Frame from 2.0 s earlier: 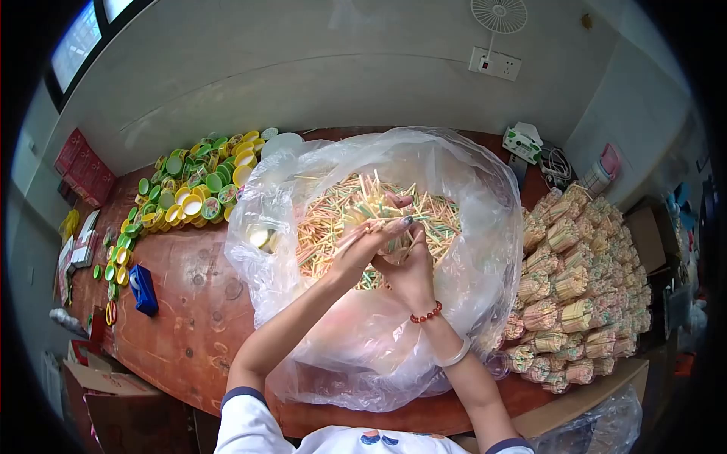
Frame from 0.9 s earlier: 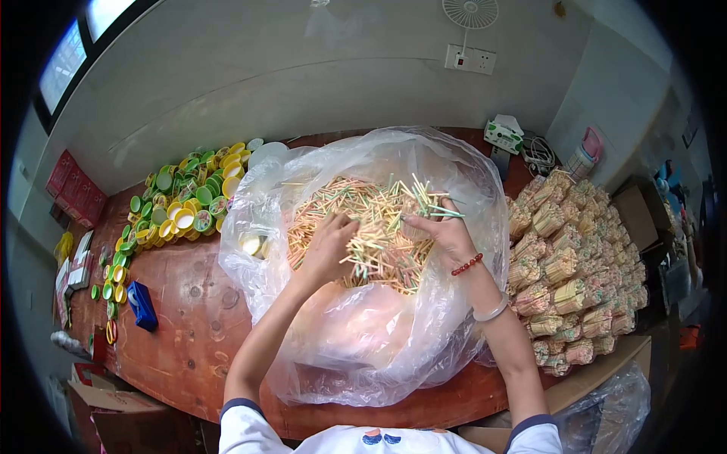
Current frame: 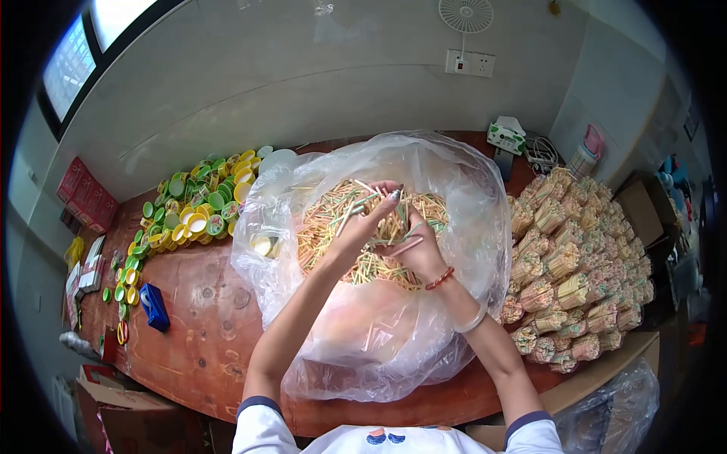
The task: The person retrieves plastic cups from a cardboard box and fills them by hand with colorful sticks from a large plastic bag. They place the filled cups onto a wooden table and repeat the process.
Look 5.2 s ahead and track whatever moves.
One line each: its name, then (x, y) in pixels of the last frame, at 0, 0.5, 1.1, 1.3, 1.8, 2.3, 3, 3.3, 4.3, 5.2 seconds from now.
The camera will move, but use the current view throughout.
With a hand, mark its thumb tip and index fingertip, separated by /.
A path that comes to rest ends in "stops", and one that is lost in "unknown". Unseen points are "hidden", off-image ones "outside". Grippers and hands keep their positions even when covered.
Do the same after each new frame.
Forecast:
clear plastic cup: (392, 230) (407, 230) (410, 244) (415, 249) (417, 256) (421, 266) (424, 281) (419, 280) (420, 300) (420, 314)
left hand: (389, 198)/(396, 188) (377, 209)/(376, 182) (408, 260)/(417, 231) (400, 253)/(408, 241) (398, 251)/(405, 240) (402, 256)/(408, 245) (428, 296)/(435, 280) (420, 276)/(428, 261) (397, 303)/(412, 285) (427, 295)/(427, 287)
right hand: (371, 238)/(390, 206) (385, 243)/(410, 210) (390, 255)/(416, 228) (390, 258)/(417, 231) (392, 265)/(423, 235) (394, 275)/(426, 245) (398, 286)/(428, 256) (397, 289)/(429, 261) (396, 311)/(429, 278) (397, 331)/(430, 296)

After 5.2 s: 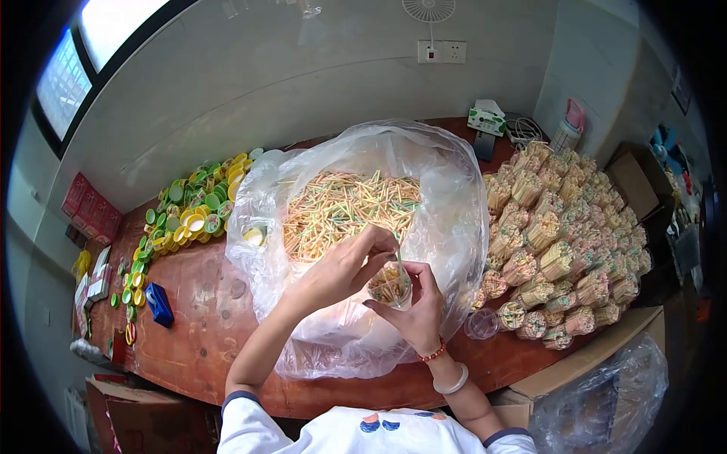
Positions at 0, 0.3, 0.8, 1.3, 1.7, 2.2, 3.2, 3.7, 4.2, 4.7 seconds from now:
clear plastic cup: (390, 285) (392, 289) (407, 281) (623, 315) (613, 332) (551, 358) hidden hidden hidden hidden
clear plastic cup: (480, 322) (480, 322) (480, 322) (480, 322) (480, 322) (480, 322) (470, 338) (411, 331) (417, 370) (437, 391)
large plastic bag of colorful sticks: (357, 249) (357, 249) (357, 249) (357, 249) (357, 249) (357, 249) (357, 249) (360, 271) (359, 291) (355, 293)
left hand: (389, 262)/(388, 254) (389, 269)/(399, 257) (396, 299)/(405, 238) (394, 291)/(410, 253) (377, 297)/(392, 273) (337, 305)/(353, 283) (331, 332)/(316, 283) (318, 374)/(324, 343) (326, 421)/(329, 403) (313, 430)/(322, 402)
right hand: (368, 302)/(399, 267) (370, 305)/(401, 269) (394, 301)/(424, 260) (622, 306)/(635, 311) (608, 330)/(625, 327) (549, 367)/(569, 349) (459, 356)/(461, 318) (401, 357)/(379, 307) (409, 384)/(385, 355) (429, 408)/(407, 375)

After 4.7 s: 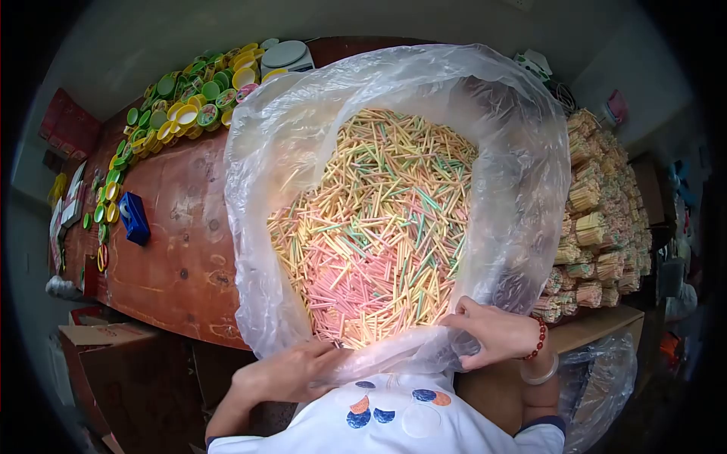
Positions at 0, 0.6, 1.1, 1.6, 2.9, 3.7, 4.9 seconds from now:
clear plastic cup: (466, 340) (452, 283) (450, 272) (420, 275) (437, 256) (414, 261) (422, 252)
bunch of mostly pink sticks: hidden hidden (381, 241) (403, 262) (453, 242) hidden hidden
bunch of colorful sticks: hidden hidden hidden hidden (354, 218) (411, 246) hidden
left hand: (332, 385)/(343, 349) (397, 269)/(419, 239) (401, 257)/(402, 226) (445, 281)/(436, 217) (366, 234)/(370, 206) (435, 275)/(428, 223) (361, 221)/(366, 188)
right hand: (463, 362)/(442, 321) (440, 293)/(467, 257) (426, 286)/(462, 242) (391, 290)/(418, 245) (429, 254)/(430, 229) (387, 267)/(417, 225) (409, 273)/(424, 223)

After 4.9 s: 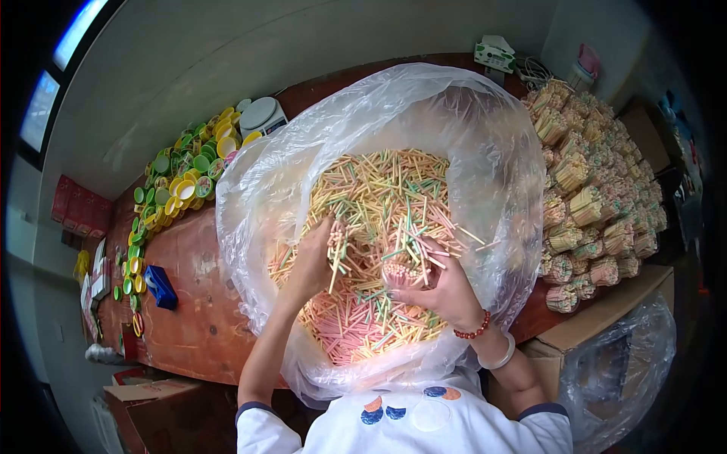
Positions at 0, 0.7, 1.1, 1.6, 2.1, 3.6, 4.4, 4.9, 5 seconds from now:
clear plastic cup: (407, 272) (393, 274) (399, 269) (409, 266) (413, 274) (421, 286) (642, 286) (630, 278) (600, 286)
left hand: (348, 255)/(347, 224) (381, 268)/(387, 237) (390, 277)/(399, 256) (383, 267)/(383, 224) (376, 264)/(386, 252) (420, 295)/(425, 244) (478, 343)/(509, 314) (448, 317)/(458, 304) (443, 309)/(451, 301)
right hand: (391, 295)/(399, 246) (376, 291)/(393, 246) (392, 272)/(400, 242) (393, 282)/(413, 241) (396, 294)/(424, 243) (397, 307)/(436, 248) (638, 280)/(655, 274) (623, 281)/(642, 267) (593, 295)/(614, 276)

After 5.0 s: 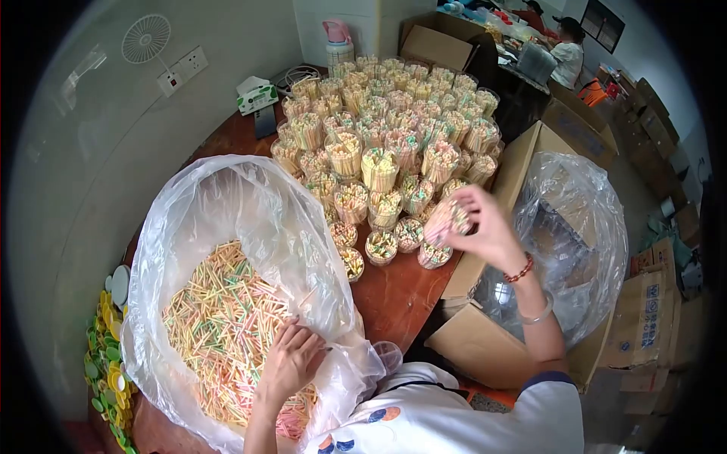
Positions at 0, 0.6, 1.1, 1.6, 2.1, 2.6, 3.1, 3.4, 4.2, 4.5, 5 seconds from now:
clear plastic cup: (448, 221) (407, 265) (407, 265) (407, 265) (407, 265) (407, 265) hidden hidden hidden hidden hidden
clear plastic cup: (385, 358) (385, 358) (390, 357) (383, 359) (372, 360) (306, 355) (304, 336) (273, 345) (284, 344) (286, 354) (269, 350)
bunch of colorful sticks: hidden hidden hidden hidden hidden hidden (269, 333) (221, 345) (278, 336) (279, 345) hidden
left hand: (321, 352)/(321, 343) (325, 358)/(324, 339) (395, 363)/(400, 340) (399, 353)/(397, 335) (398, 376)/(385, 344) (263, 368)/(252, 322) (264, 339)/(247, 322) (223, 339)/(224, 325) (252, 383)/(210, 339) (262, 337)/(264, 315) (230, 357)/(229, 349)
right hand: (443, 237)/(454, 202) (547, 313)/(574, 302) (493, 351)/(515, 314) (373, 405)/(341, 368) (379, 409)/(340, 364) (306, 356)/(301, 335) (312, 347)/(302, 308) (276, 367)/(263, 320) (283, 365)/(272, 322) (287, 374)/(277, 328) (265, 358)/(259, 329)

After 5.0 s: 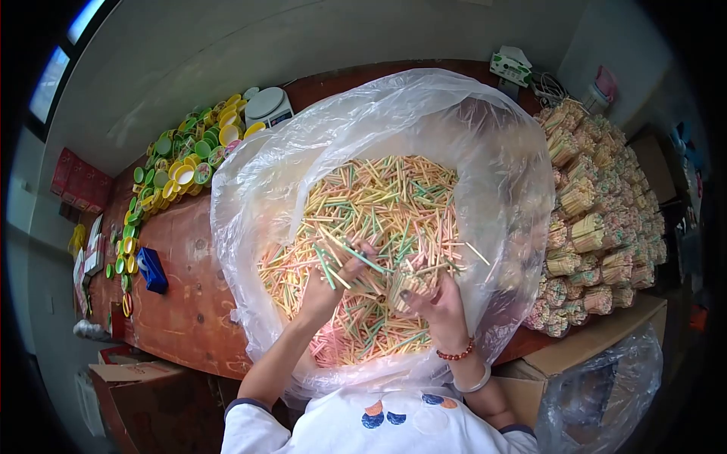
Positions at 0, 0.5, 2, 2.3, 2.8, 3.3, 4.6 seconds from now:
clear plastic cup: (413, 289) (391, 299) (407, 288) (408, 290) (416, 303) (422, 308) (581, 302)
bunch of colorful sticks: (345, 261) (350, 293) hidden hidden hidden hidden hidden
left hand: (363, 261)/(365, 251) (394, 283)/(393, 272) (368, 298)/(377, 281) (362, 287)/(370, 251) (395, 320)/(414, 300) (386, 311)/(395, 274) (470, 315)/(508, 293)
right hand: (403, 293)/(415, 261) (365, 309)/(390, 271) (380, 302)/(424, 248) (379, 306)/(427, 253) (388, 315)/(430, 265) (397, 325)/(440, 271) (583, 412)/(592, 410)

